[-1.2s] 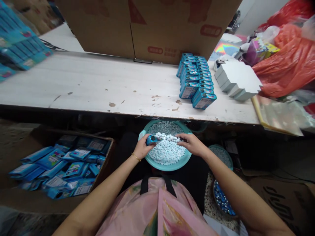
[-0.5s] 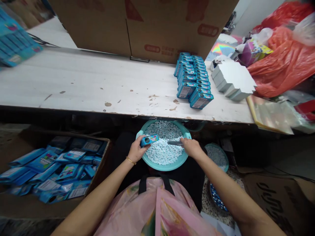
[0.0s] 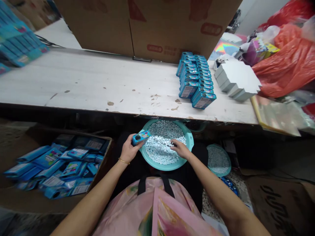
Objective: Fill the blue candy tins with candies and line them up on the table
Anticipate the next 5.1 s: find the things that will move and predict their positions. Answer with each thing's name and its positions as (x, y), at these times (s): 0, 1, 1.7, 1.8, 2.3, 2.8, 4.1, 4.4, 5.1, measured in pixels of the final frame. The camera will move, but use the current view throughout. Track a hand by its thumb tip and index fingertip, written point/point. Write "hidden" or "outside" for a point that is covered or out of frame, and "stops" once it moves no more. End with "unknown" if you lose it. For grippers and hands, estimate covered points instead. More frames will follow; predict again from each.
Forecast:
metal scoop: (167, 144) (169, 141) (167, 144) (168, 143) (166, 143) (165, 119) (168, 149) (170, 150) (164, 148)
blue candy tin: (141, 137) (154, 141) (145, 137) (147, 138) (155, 141) (168, 125) (187, 98) stops
blue candy tin: hidden hidden hidden hidden hidden hidden hidden (78, 174) (126, 182)
left hand: (143, 142)/(139, 136) (154, 145)/(154, 137) (146, 142)/(143, 135) (147, 143)/(145, 135) (155, 146)/(155, 138) (165, 134)/(158, 118) (95, 178)/(95, 178) (72, 173)/(70, 168) (119, 206)/(135, 170)
right hand: (172, 148)/(170, 143) (181, 146)/(179, 142) (175, 149)/(173, 144) (176, 148)/(174, 143) (175, 146)/(174, 143) (176, 124)/(174, 115) (172, 159)/(174, 154) (175, 159)/(177, 155) (166, 150)/(166, 148)

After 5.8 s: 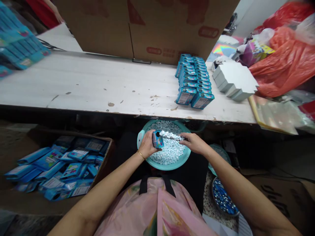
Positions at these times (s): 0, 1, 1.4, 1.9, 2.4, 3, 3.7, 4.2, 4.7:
metal scoop: (172, 136) (163, 145) (169, 138) (167, 138) (174, 145) (166, 139) (168, 135) (162, 145) (167, 138)
blue candy tin: (157, 140) (144, 140) (149, 140) (157, 141) (151, 139) (146, 140) (154, 141) (142, 141) (153, 141)
left hand: (161, 149)/(156, 130) (151, 147)/(140, 131) (155, 148)/(145, 131) (160, 149)/(155, 133) (156, 147)/(147, 130) (153, 147)/(143, 131) (158, 149)/(151, 132) (150, 149)/(139, 133) (157, 149)/(150, 132)
right hand: (180, 142)/(178, 138) (163, 146)/(161, 144) (176, 145)/(173, 140) (173, 141)/(173, 139) (179, 146)/(177, 144) (173, 144)/(171, 139) (178, 139)/(176, 135) (163, 148)/(161, 143) (175, 143)/(171, 137)

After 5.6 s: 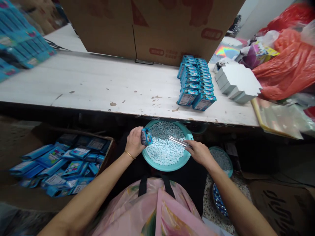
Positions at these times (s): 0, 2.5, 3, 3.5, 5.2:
metal scoop: (178, 142) (158, 150) (172, 145) (166, 147) hidden
blue candy tin: (146, 136) (187, 103) stops
blue candy tin: hidden (66, 163) (123, 180) (118, 170) (147, 134)
left hand: (148, 143)/(145, 128) (63, 167)/(57, 166) (115, 199)/(129, 167) (115, 171)/(121, 156) (149, 139)/(145, 132)
right hand: (187, 147)/(184, 141) (163, 157)/(165, 154) (177, 150)/(175, 148) (170, 148)/(167, 146) unknown

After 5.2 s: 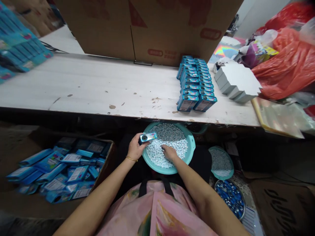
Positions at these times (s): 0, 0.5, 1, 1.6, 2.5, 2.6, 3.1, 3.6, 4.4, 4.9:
metal scoop: hidden (170, 142) (165, 142) (163, 148) (168, 143) (170, 143) (163, 151) (167, 144) (178, 143) (164, 150)
blue candy tin: (148, 137) (152, 140) (156, 142) (145, 138) (156, 143) (155, 142) (144, 139) (152, 141) (152, 144) (142, 140)
left hand: (149, 142)/(145, 135) (153, 144)/(150, 137) (156, 146)/(156, 138) (147, 142)/(142, 136) (157, 147)/(156, 139) (156, 146)/(154, 139) (146, 143)/(141, 136) (152, 145)/(149, 137) (152, 148)/(149, 140) (144, 145)/(139, 138)

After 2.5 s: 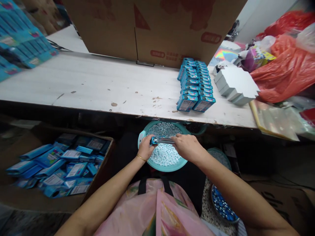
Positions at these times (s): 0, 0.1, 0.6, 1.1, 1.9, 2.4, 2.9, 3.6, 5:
metal scoop: (166, 140) (169, 140) (162, 149) (166, 141) (177, 141) (163, 148) (163, 142) (178, 142) (192, 129)
blue candy tin: (156, 140) (155, 140) (144, 137) (152, 139) (153, 141) (142, 137) (151, 140) (152, 139) (185, 99)
left hand: (156, 144)/(155, 137) (155, 144)/(154, 136) (145, 140)/(141, 134) (151, 142)/(149, 135) (151, 144)/(148, 137) (143, 142)/(138, 135) (151, 144)/(149, 136) (152, 143)/(150, 135) (188, 102)/(182, 87)
right hand: (175, 144)/(174, 142) (179, 144)/(178, 140) (163, 150)/(161, 148) (175, 147)/(171, 142) (186, 146)/(183, 141) (164, 150)/(161, 147) (173, 147)/(168, 141) (188, 148)/(184, 142) (200, 137)/(197, 131)

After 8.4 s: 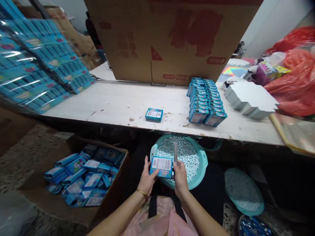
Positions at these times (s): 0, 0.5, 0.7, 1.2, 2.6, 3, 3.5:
metal scoop: (176, 153) (166, 159) (193, 153) (176, 151) hidden (180, 152) (177, 155)
blue candy tin: (162, 167) (168, 187) (154, 174) (156, 158) (157, 149) (160, 149) (167, 155)
left hand: (158, 169)/(146, 157) (166, 192)/(169, 183) (151, 170)/(154, 165) (156, 160)/(155, 153) (157, 155)/(154, 148) (159, 155)/(157, 147) (167, 159)/(168, 151)
right hand: (175, 162)/(175, 161) (174, 170)/(171, 164) (199, 158)/(196, 157) (180, 156)/(179, 152) unknown

